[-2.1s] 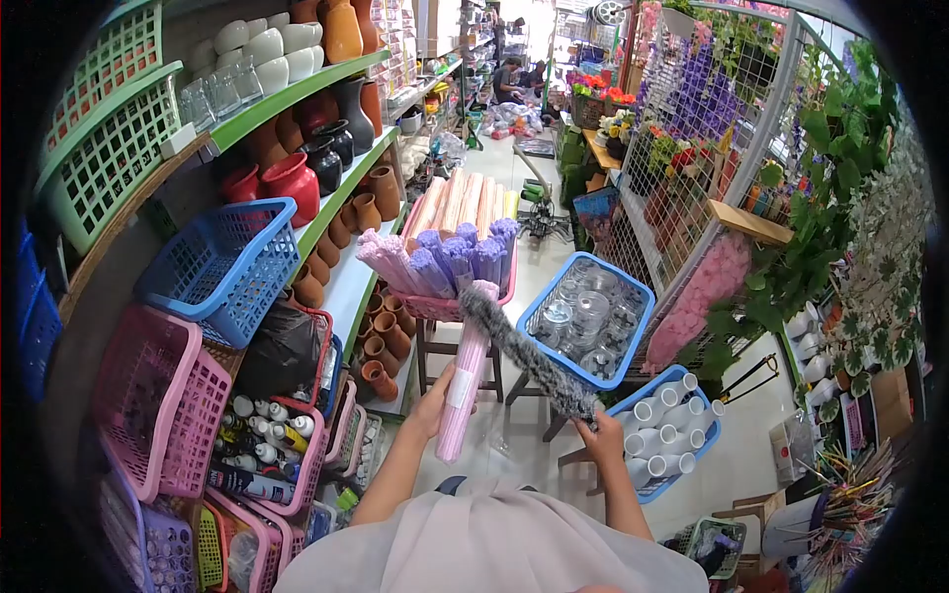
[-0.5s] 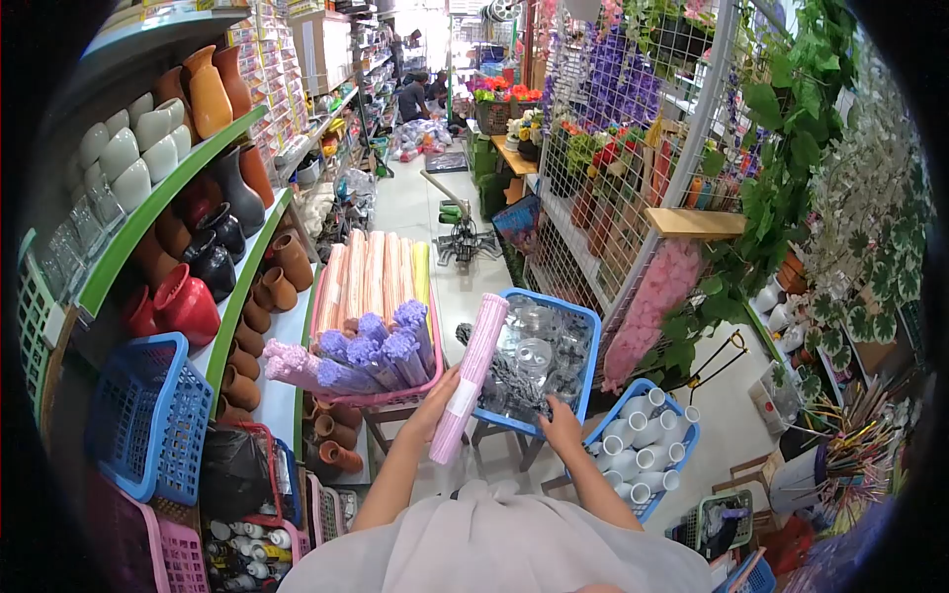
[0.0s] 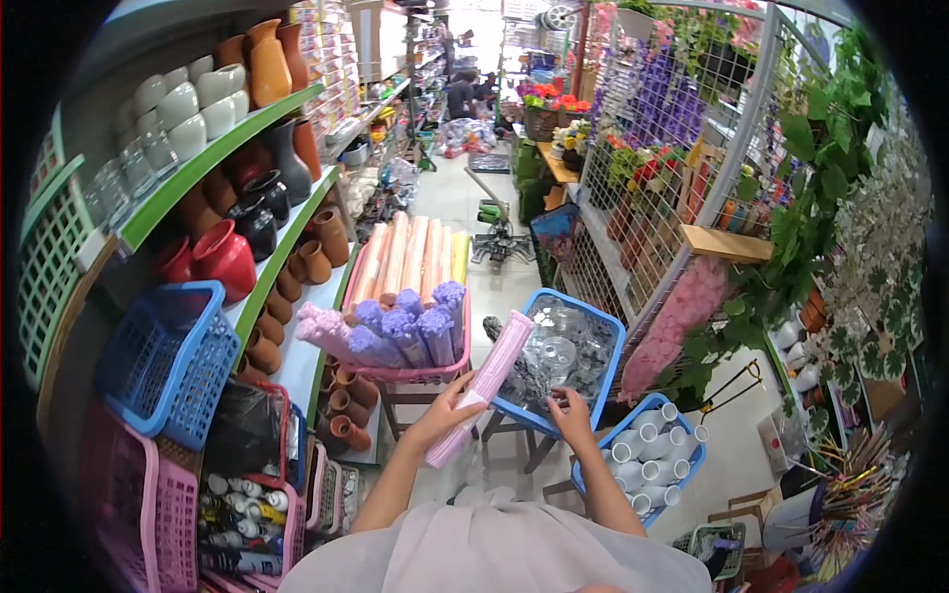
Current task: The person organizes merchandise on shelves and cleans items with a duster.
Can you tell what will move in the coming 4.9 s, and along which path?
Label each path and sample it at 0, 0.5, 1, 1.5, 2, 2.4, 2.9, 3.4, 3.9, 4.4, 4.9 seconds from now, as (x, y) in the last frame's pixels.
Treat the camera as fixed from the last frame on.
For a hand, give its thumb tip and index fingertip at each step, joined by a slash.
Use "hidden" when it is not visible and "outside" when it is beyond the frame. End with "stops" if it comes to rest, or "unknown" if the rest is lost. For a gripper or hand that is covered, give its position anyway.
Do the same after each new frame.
pink pipe cleaner bundle: (480, 387) (375, 452) (207, 544) hidden hidden hidden hidden hidden hidden hidden hidden
left hand: (484, 406)/(477, 372) (394, 480)/(367, 446) (251, 552)/(225, 526) unknown
right hand: (546, 403)/(556, 386) (404, 510)/(390, 475) (292, 557)/(279, 538) outside/(145, 568) unknown

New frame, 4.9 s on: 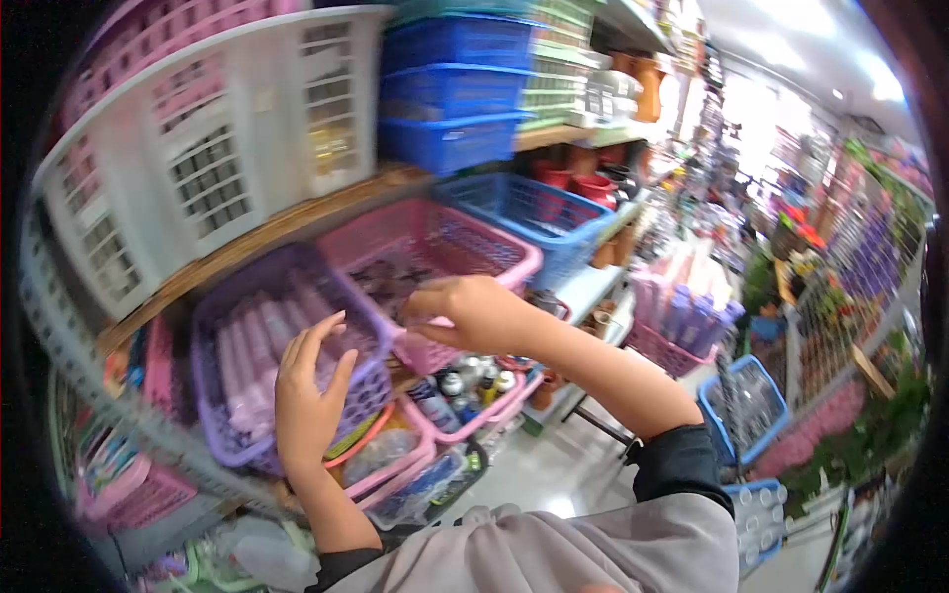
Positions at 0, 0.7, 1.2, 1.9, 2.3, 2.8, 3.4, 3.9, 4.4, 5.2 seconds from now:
pink pipe cleaner bundle: hidden hidden (657, 299) (661, 289) (674, 267) (697, 242) (698, 352) (720, 396) (741, 410) (717, 395)
left hand: (351, 357)/(338, 320) (670, 332)/(674, 329) (650, 315)/(644, 305) (663, 309)/(651, 298) (675, 279)/(662, 268) (692, 238)/(680, 221) (694, 316)/(690, 315) (717, 356)/(715, 356) (731, 421)/(728, 423) (704, 389)/(718, 402)
right hand: (420, 334)/(417, 316) (712, 375)/(708, 372) (714, 342)/(711, 341) (710, 309)/(710, 304) (708, 313)/(708, 306) (709, 313)/(716, 299) (699, 408)/(703, 393) (714, 453)/(721, 443) (723, 455)/(730, 453) (735, 444)/(742, 444)

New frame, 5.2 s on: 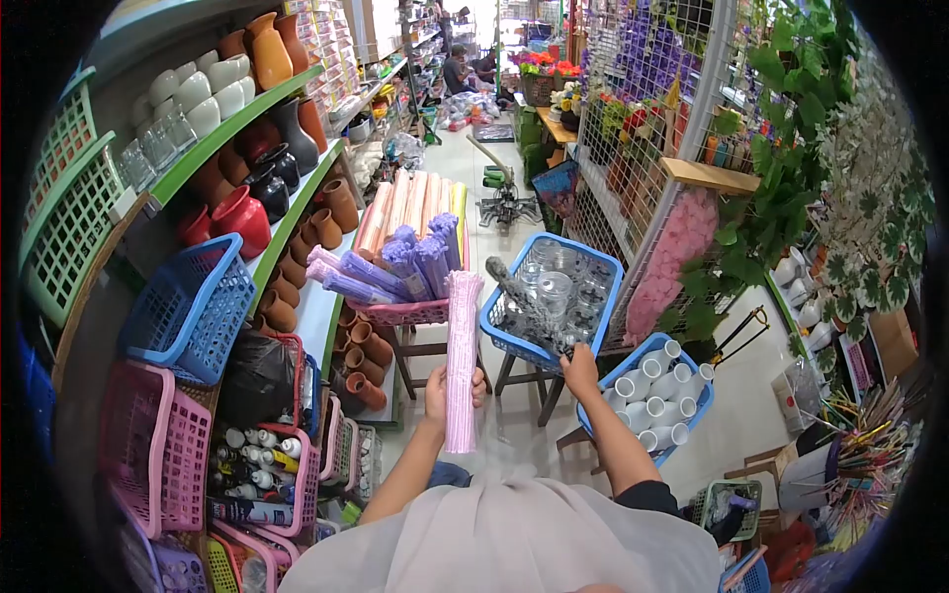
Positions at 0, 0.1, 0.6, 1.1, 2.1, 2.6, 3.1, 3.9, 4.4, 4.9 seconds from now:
gray fluffy duster: (534, 313) (543, 299) (514, 332) (479, 335) (404, 439) (434, 387) (408, 476) (427, 475) (468, 415) (512, 366)
pink pipe cleaner bundle: (461, 363) (456, 361) (463, 373) (408, 392) (351, 437) (365, 444) (367, 435) (404, 410) (421, 409) (441, 395)
left hand: (443, 363)/(475, 365) (438, 360)/(469, 364) (447, 361)/(474, 369) (395, 386)/(415, 383) (336, 441)/(364, 439) (351, 437)/(379, 439) (356, 437)/(389, 438) (388, 421)/(416, 426) (405, 407)/(436, 418) (429, 394)/(448, 391)
right hand: (561, 358)/(572, 350) (567, 362)/(575, 359) (562, 407)/(569, 393) (523, 402)/(541, 396) (464, 480)/(475, 460) (476, 465)/(491, 448) (478, 485)/(490, 469) (501, 484)/(512, 467) (523, 470)/(540, 462) (545, 439)/(561, 435)

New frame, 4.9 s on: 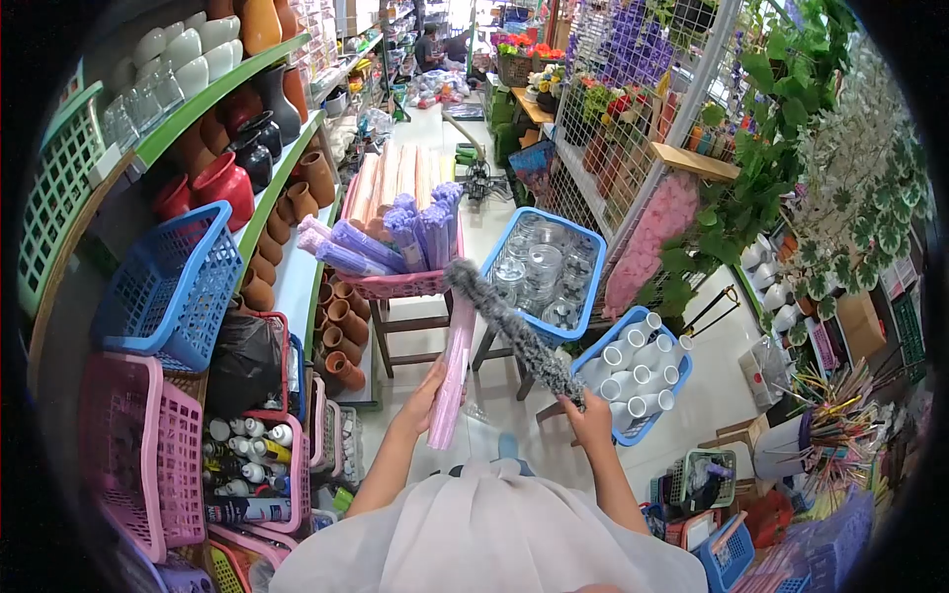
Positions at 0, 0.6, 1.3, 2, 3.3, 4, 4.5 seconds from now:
gray fluffy duster: (517, 334) (532, 283) stops
pink pipe cleaner bundle: (454, 365) (476, 324) (469, 320) (423, 415) outside (124, 559) (142, 575)
left hand: (441, 365)/(457, 361) (465, 330)/(467, 317) (479, 333)/(454, 319) (443, 445)/(407, 413) unknown
right hand: (558, 402)/(570, 399) (560, 330)/(573, 313) (513, 307)/(513, 293) (421, 367)/(400, 370) unknown

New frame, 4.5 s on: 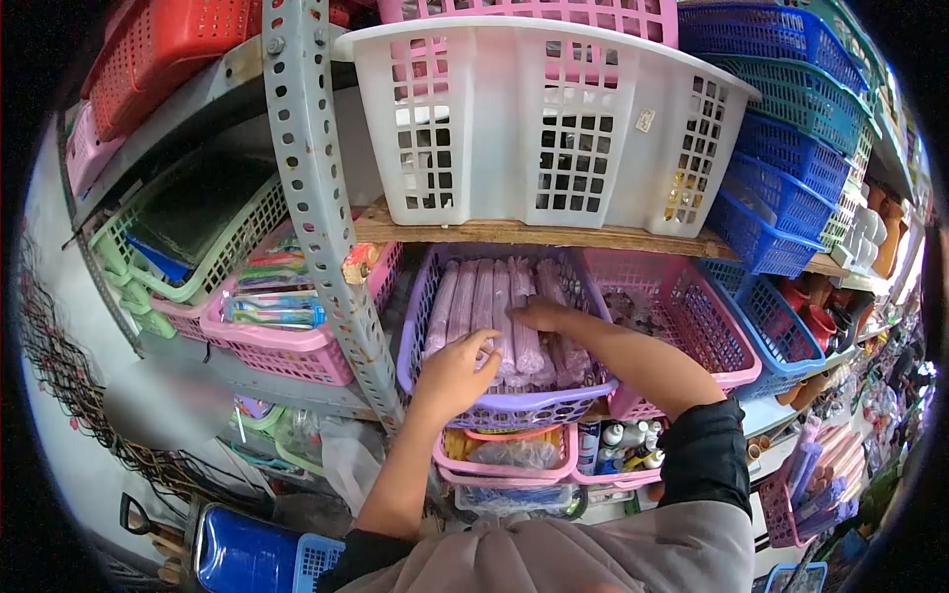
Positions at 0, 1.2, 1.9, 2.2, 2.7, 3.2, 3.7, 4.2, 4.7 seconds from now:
pink pipe cleaner bundle: hidden hidden hidden hidden hidden hidden (798, 437) (792, 449) (831, 422)
left hand: (495, 356)/(493, 337) (473, 346)/(478, 318) (491, 348)/(499, 329) (652, 446)/(669, 440) (780, 546)/(785, 546) (774, 495)/(780, 492) (784, 470)/(791, 439) (797, 468)/(792, 453) (839, 426)/(836, 410)
right hand: (505, 312)/(519, 317) (488, 347)/(489, 324) (528, 385)/(531, 352) (703, 492)/(708, 481) (780, 576)/(786, 571) (804, 545)/(805, 545) (813, 513)/(840, 529) (806, 516)/(831, 529) (824, 520)/(843, 528)

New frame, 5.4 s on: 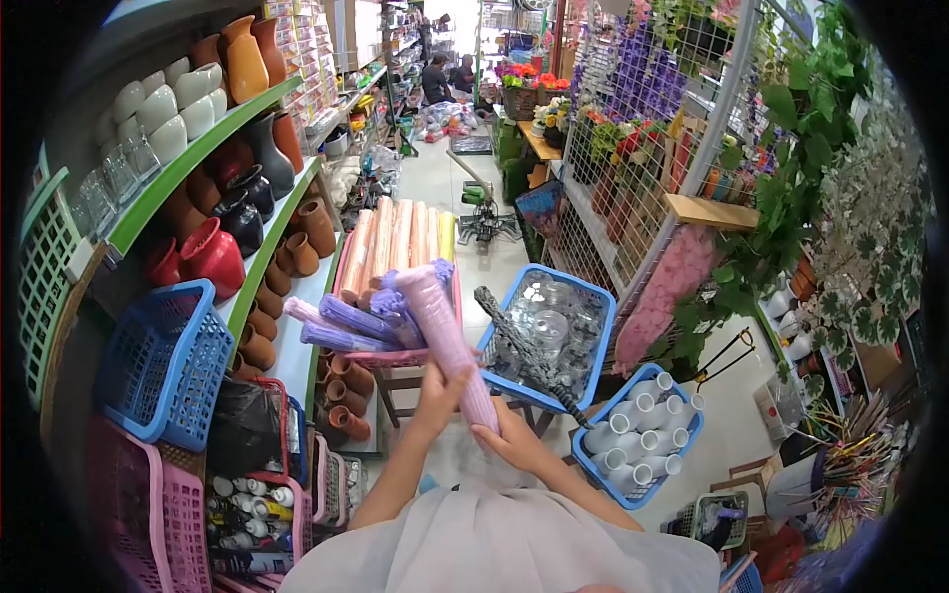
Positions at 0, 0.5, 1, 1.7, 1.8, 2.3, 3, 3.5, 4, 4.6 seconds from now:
gray fluffy duster: (526, 350) (521, 343) (541, 320) (518, 428) (536, 372) (499, 464) (507, 472) (535, 379) (512, 448) (512, 466)
pink pipe cleaner bundle: (448, 347) (471, 419) (474, 434) (489, 421) (489, 430) (481, 429) (485, 425) (474, 429) stops
left hand: (461, 365)/(454, 344) (451, 424)/(484, 431) (456, 435)/(487, 435) (466, 420)/(495, 428) (474, 422)/(502, 426) (462, 430)/(493, 437) (469, 432)/(500, 436) (461, 435)/(489, 432) (459, 433)/(480, 429) (452, 432)/(478, 425)
right hand: (470, 430)/(477, 406) (556, 395)/(567, 383) (564, 400)/(573, 388) (574, 467)/(579, 444) (581, 437)/(591, 423) (573, 466)/(580, 448) (585, 463)/(590, 445) (588, 445)/(595, 428) (585, 457)/(591, 438) (588, 462)/(592, 440)

